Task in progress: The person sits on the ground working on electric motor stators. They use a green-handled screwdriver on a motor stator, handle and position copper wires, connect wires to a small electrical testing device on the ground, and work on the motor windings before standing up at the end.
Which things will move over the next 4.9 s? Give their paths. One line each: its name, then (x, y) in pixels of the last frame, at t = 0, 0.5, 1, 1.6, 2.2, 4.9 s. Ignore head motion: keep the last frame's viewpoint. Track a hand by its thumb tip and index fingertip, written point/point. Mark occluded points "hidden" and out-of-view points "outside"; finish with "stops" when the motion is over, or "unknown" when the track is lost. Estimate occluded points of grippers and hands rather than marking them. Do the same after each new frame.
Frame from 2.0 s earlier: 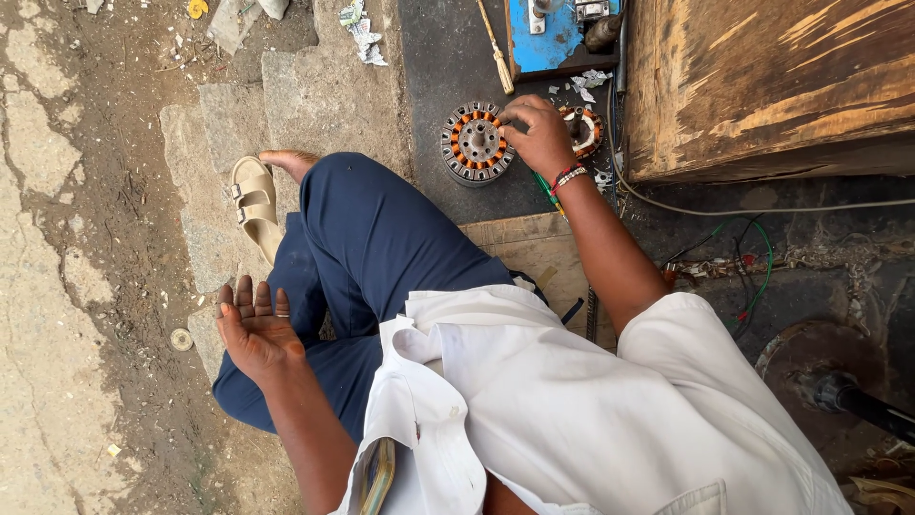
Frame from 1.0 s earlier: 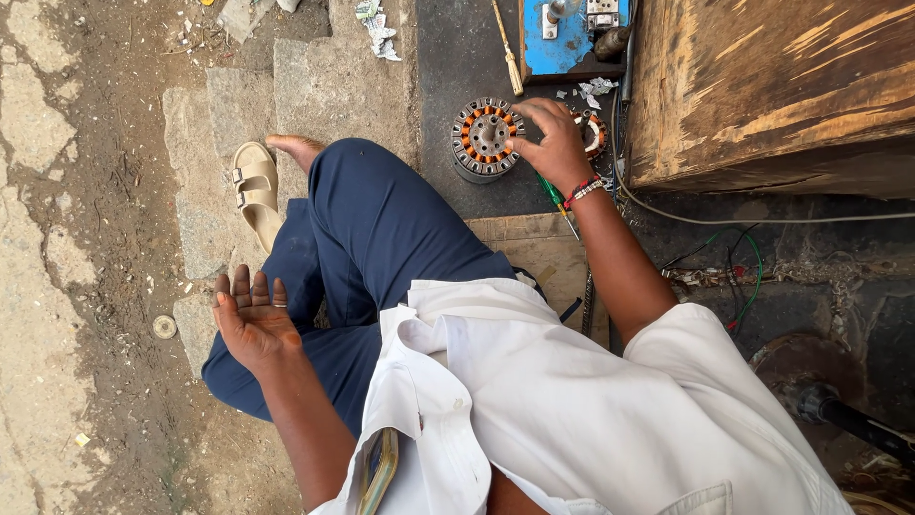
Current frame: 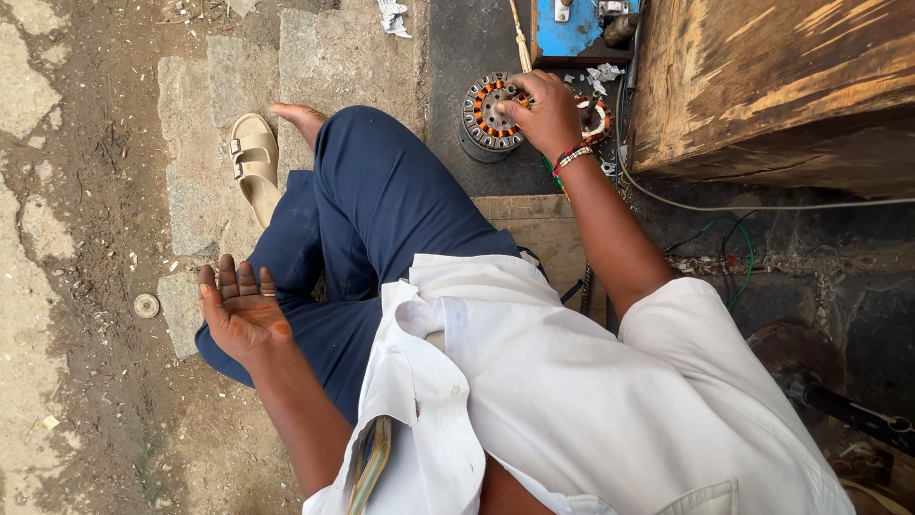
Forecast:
large copper-wound motor stator: (495, 114) (497, 116) (497, 84) (492, 41) stops
left hand: (203, 290)/(204, 268) (191, 282)/(195, 259) (178, 296)/(182, 275) (116, 336)/(118, 305) (100, 305)/(100, 272) outside
right hand: (501, 107)/(513, 86) (509, 148)/(502, 142) (495, 108)/(494, 90) (529, 93)/(520, 90) (586, 119)/(584, 109) unknown

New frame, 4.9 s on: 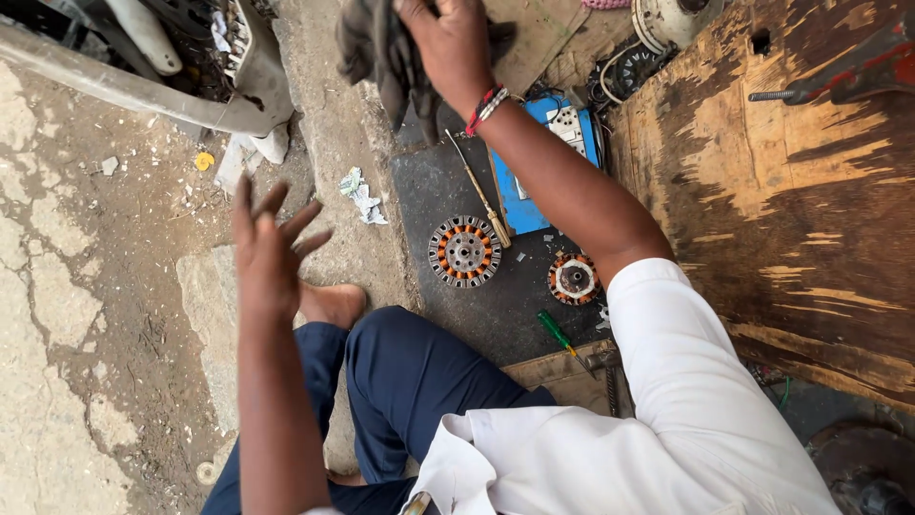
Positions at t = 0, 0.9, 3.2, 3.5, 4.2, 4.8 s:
left hand: (263, 214)/(239, 185) (275, 138)/(283, 116) unknown

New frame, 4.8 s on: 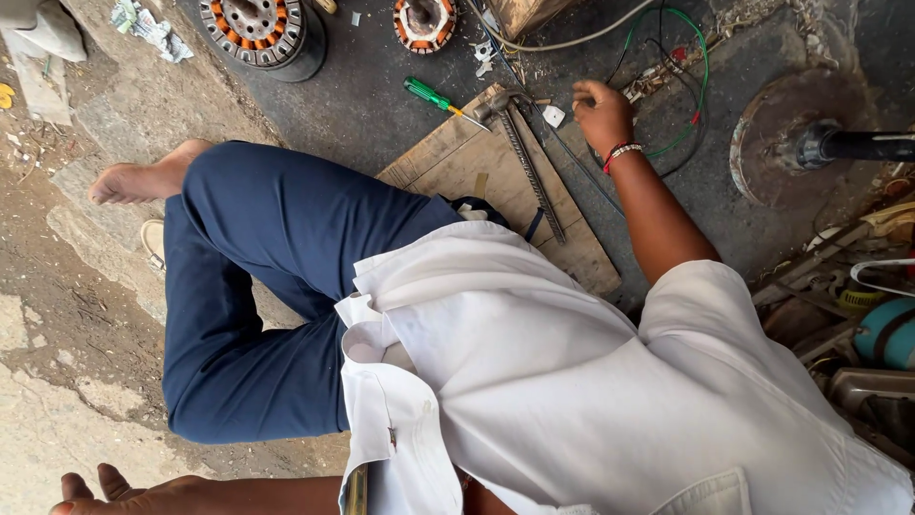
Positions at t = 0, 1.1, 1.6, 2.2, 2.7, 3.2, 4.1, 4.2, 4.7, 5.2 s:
green and black test lead with orange plug: (661, 89) (643, 114) (642, 112) (637, 97) (621, 98) (634, 101) (635, 93) (623, 97) (392, 223) (205, 242)
left hand: (54, 206)/(78, 203) (66, 180)/(79, 192) (74, 174)/(86, 187) (65, 195)/(81, 204) (70, 205)/(76, 205) (168, 402)/(154, 391) (268, 298)/(255, 279) (300, 278)/(290, 256) (460, 176)/(435, 108) (344, 138)/(331, 108)
right hand: (572, 100)/(571, 81) (635, 99)/(636, 91) (614, 106)/(616, 100) (603, 121)/(609, 111) (577, 97)/(591, 69) (595, 84)/(621, 72) (687, 77)/(693, 57) (682, 77)/(681, 52) (541, 126)/(512, 102) outside

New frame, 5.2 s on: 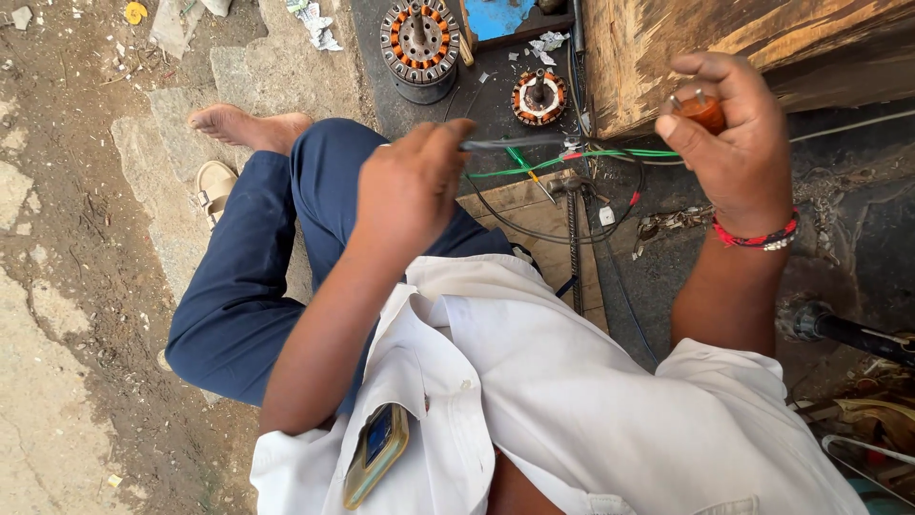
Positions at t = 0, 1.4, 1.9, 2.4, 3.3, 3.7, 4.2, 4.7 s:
green and black test lead with orange plug: (586, 152) (414, 75) (498, 45) (519, 157) (543, 149) (546, 143) (542, 139) (543, 130)
left hand: (462, 158)/(466, 131) outside unknown
right hand: (664, 121)/(679, 75) (420, 77)/(416, 53) (506, 75)/(508, 64) (608, 172)/(611, 158) (630, 131)/(635, 102) (606, 10)/outside (584, 2)/outside (588, 38)/(587, 14)

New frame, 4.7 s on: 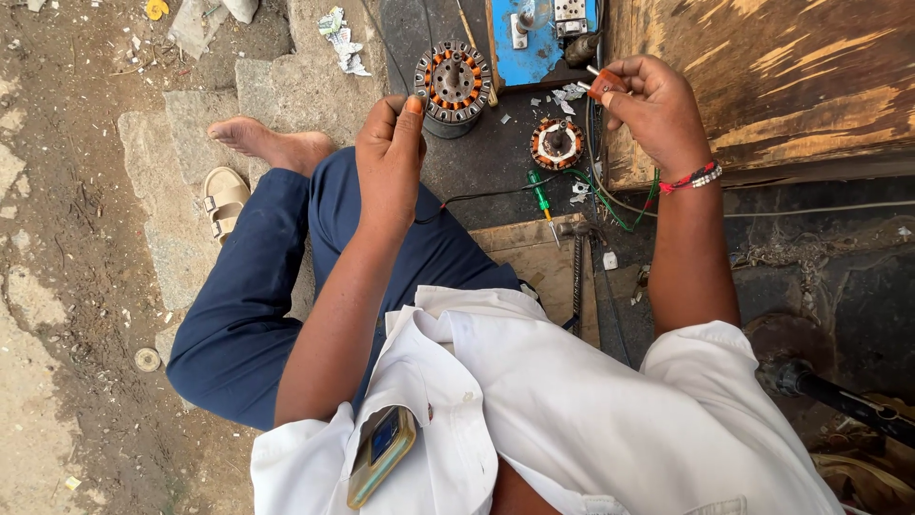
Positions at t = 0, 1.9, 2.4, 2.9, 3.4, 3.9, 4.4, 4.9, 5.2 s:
left hand: (414, 104)/(424, 107) (478, 183)/(493, 187) (479, 180)/(494, 184) (475, 166)/(491, 171) (492, 167)/(507, 172) (479, 147)/(488, 139) (417, 81)/(395, 40) (444, 145)/(435, 117) (449, 141)/(443, 114)

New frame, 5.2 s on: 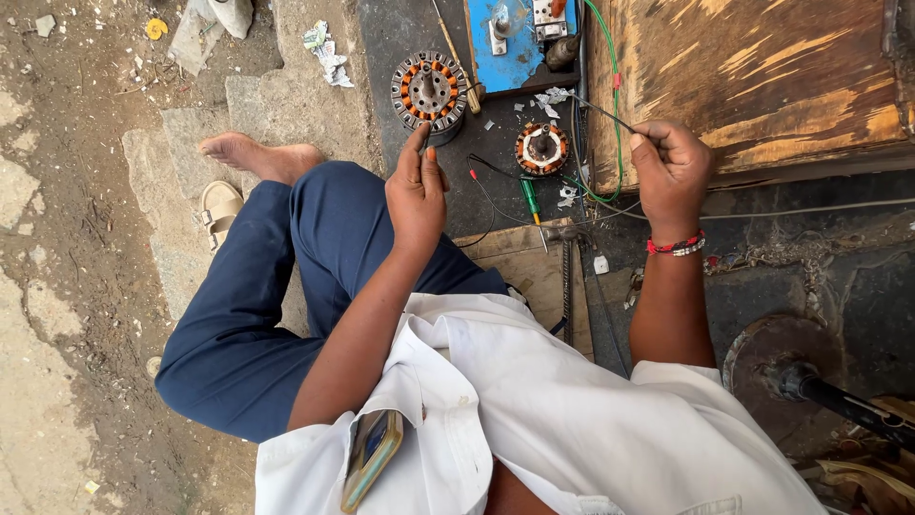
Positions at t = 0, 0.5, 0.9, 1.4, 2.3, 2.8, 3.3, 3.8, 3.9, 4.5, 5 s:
left hand: (433, 150)/(426, 123) (431, 139)/(437, 137) (444, 142)/(459, 137) (443, 142)/(457, 137) (437, 139)/(451, 134) (444, 138)/(458, 134) (438, 133)/(452, 129) (441, 135)/(454, 130) stops
right hand: (635, 135)/(636, 131) (608, 122)/(609, 119) (573, 117)/(571, 113) (570, 118)/(568, 114) (568, 120)/(566, 117) (563, 117)/(562, 115) (564, 115)/(564, 112) (562, 114)/(562, 109) (561, 114)/(561, 110) (561, 114)/(562, 109) (556, 118)/(556, 114)

